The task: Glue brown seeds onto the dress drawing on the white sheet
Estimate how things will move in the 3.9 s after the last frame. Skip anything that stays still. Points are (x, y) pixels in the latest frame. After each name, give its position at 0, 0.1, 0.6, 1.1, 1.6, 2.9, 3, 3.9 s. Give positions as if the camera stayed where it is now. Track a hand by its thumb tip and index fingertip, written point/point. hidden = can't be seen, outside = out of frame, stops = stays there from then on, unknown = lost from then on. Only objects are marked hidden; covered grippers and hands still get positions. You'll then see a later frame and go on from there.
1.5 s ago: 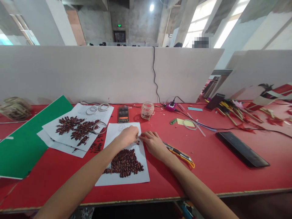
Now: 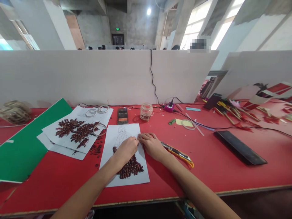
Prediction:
left hand: (135, 144)/(138, 147) (133, 144)/(136, 147) (137, 144)/(138, 147) (138, 143)/(139, 146) (136, 143)/(137, 146) (133, 147)/(137, 146) (133, 146)/(136, 147) (127, 141)/(129, 144)

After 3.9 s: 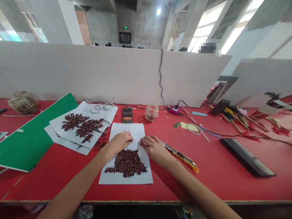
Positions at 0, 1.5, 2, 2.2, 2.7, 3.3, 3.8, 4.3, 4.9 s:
left hand: (131, 141)/(133, 144) (105, 133)/(108, 134) (106, 133)/(106, 136) (111, 133)/(111, 137) (142, 145)/(141, 148) (142, 147)/(141, 147) (142, 146)/(142, 148) stops
right hand: (145, 147)/(139, 145) (145, 138)/(141, 137) (145, 138)/(141, 137) (145, 138)/(141, 137) stops

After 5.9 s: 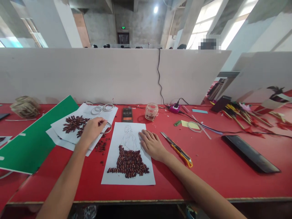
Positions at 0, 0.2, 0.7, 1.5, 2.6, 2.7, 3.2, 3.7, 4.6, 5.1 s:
white tape roll: (106, 127) (105, 127) (99, 121) (94, 122) (93, 124) stops
bunch of loose brown seeds: (101, 145) (101, 145) (101, 145) (101, 145) hidden hidden hidden hidden (114, 143) (114, 141)
left hand: (108, 122)/(107, 124) (105, 125)/(106, 126) (100, 125)/(101, 126) (91, 129)/(99, 125) (111, 148)/(114, 137) (112, 153)/(113, 138) (121, 138)/(122, 131) (119, 131)/(121, 126) (119, 143)/(122, 135) (112, 142)/(116, 140)
right hand: (142, 141)/(140, 134) (142, 141)/(140, 134) (144, 140)/(141, 133) (145, 140)/(142, 133) (146, 140)/(143, 133) (146, 140)/(143, 133) (148, 139)/(144, 132) (149, 139)/(145, 132) (149, 139)/(145, 132) (148, 140)/(143, 134)

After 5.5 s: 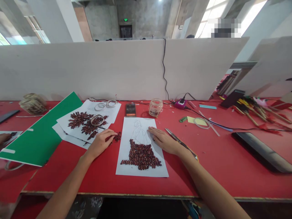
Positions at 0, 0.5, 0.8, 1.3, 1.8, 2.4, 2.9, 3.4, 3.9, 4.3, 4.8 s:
brown seed: hidden (116, 136) (128, 136) (136, 141) (135, 141) (135, 142) (135, 142) (134, 143) hidden hidden hidden
left hand: (114, 136)/(118, 135) (115, 136)/(117, 139) (128, 136)/(131, 137) (137, 140)/(137, 141) (136, 141)/(135, 143) (134, 142)/(136, 142) (135, 142)/(136, 144) (131, 140)/(135, 141) (133, 137)/(131, 142) (135, 137)/(132, 142) (134, 142)/(133, 142)

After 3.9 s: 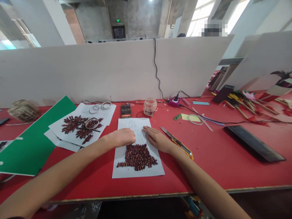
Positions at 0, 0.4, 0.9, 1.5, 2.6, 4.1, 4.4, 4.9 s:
left hand: (128, 138)/(127, 143) (130, 138)/(128, 143) (130, 142)/(129, 143) (129, 140)/(127, 145) (139, 130)/(134, 119) (150, 179)/(161, 161) (150, 178)/(161, 161) (110, 142)/(113, 141)

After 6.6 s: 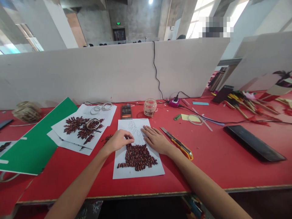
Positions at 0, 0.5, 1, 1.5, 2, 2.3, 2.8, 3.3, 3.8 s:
brown seed: hidden hidden hidden hidden hidden hidden (104, 140) (112, 139) (130, 139)
left hand: (134, 140)/(133, 142) (133, 142)/(132, 143) (133, 143)/(131, 143) (133, 145)/(132, 133) (139, 128)/(134, 119) (139, 128)/(136, 121) (101, 139)/(104, 139) (111, 140)/(113, 140) (130, 140)/(131, 139)

